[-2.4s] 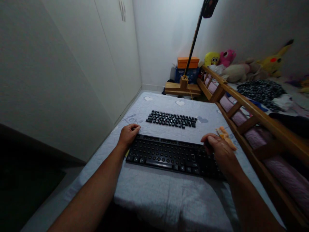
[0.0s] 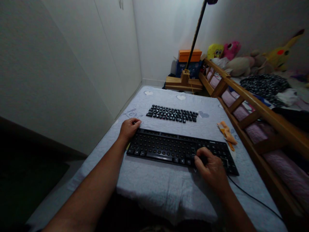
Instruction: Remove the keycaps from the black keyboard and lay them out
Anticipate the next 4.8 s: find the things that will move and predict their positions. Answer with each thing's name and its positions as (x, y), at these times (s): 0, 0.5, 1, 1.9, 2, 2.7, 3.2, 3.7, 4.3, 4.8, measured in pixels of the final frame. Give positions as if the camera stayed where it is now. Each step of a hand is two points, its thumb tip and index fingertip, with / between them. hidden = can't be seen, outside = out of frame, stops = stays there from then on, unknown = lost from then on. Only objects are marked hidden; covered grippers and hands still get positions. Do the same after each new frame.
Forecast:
wire keycap puller with black handle: (205, 159) (206, 156) (205, 152) (204, 157) (204, 157) (205, 152) (204, 152) (200, 145) (207, 149) (205, 140)
right hand: (196, 156)/(197, 160) (198, 154)/(199, 155) (196, 152)/(198, 153) (194, 159)/(194, 158) (195, 159)/(193, 157) (195, 154)/(196, 154) (195, 154)/(195, 155) (193, 150)/(193, 151) (196, 151)/(196, 152) (194, 142)/(195, 143)

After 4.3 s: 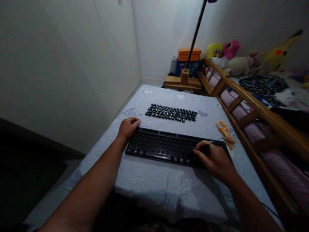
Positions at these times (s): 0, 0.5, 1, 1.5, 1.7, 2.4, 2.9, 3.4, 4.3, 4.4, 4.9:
wire keycap puller with black handle: (206, 148) (204, 139) (193, 133) (190, 134) (190, 134) (200, 134) (201, 136) (201, 136) (197, 137) (198, 137) (205, 124)
long black keycap: (190, 155) (190, 155) (190, 155) (190, 155) (190, 155) (180, 138) (183, 135) (185, 140) (182, 140) (183, 140) (193, 125)
left hand: (140, 121)/(140, 123) (138, 120)/(138, 119) (172, 140)/(177, 137) (174, 143)/(178, 141) (174, 144)/(177, 143) (173, 141)/(176, 141) (179, 138)/(178, 139) (180, 139)/(181, 138) (176, 141)/(178, 137) (171, 136)/(172, 131) (136, 120)/(136, 120)
right hand: (195, 150)/(195, 151) (193, 141)/(194, 142) (183, 136)/(185, 138) (181, 137)/(183, 140) (181, 138)/(183, 140) (192, 141)/(194, 142) (190, 140)/(189, 138) (189, 141)/(189, 141) (187, 143)/(186, 141) (186, 143)/(184, 141) (198, 128)/(195, 126)

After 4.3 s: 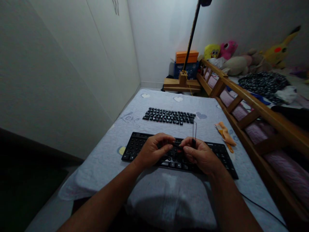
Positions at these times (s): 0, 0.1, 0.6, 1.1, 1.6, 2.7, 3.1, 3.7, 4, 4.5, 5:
wire keycap puller with black handle: (194, 142) (195, 142) (203, 127) hidden hidden hidden hidden hidden hidden (216, 115) (198, 131)
long black keycap: (177, 146) (178, 145) (190, 128) (188, 123) stops
left hand: (172, 146)/(174, 142) (166, 141)/(168, 136) (133, 125)/(133, 124) (134, 126)/(135, 127) (135, 127)/(135, 127) (135, 127)/(135, 128) (135, 127)/(135, 128) (135, 127)/(135, 128) (135, 127)/(135, 128) (135, 127)/(135, 128) (138, 129)/(138, 131)
right hand: (183, 148)/(183, 146) (183, 148)/(181, 145) (195, 132)/(193, 129) (192, 125)/(189, 123) (191, 127)/(189, 125) (190, 126)/(188, 125) (189, 126)/(187, 125) (189, 126)/(187, 124) (190, 126)/(187, 125) (208, 114)/(206, 119) (192, 129)/(182, 134)

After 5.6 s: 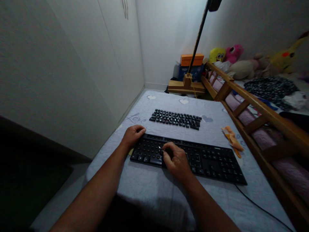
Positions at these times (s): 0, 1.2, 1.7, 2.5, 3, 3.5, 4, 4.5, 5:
wire keycap puller with black handle: (169, 152) (168, 154) (155, 157) (143, 158) (145, 157) (145, 157) (145, 160) (145, 156) (145, 153)
right hand: (165, 153)/(162, 151) (162, 154)/(160, 151) (147, 159)/(145, 157) (136, 160)/(135, 158) (137, 159)/(136, 158) (137, 160)/(137, 159) (137, 161)/(137, 159) (137, 158)/(137, 159) (137, 156)/(137, 158)

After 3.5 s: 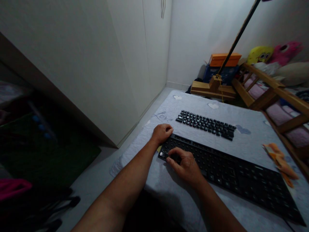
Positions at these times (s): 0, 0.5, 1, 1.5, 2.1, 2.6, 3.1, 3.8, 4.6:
wire keycap puller with black handle: (176, 157) (176, 160) (176, 156) (176, 154) (174, 151) (172, 151) (172, 154) stops

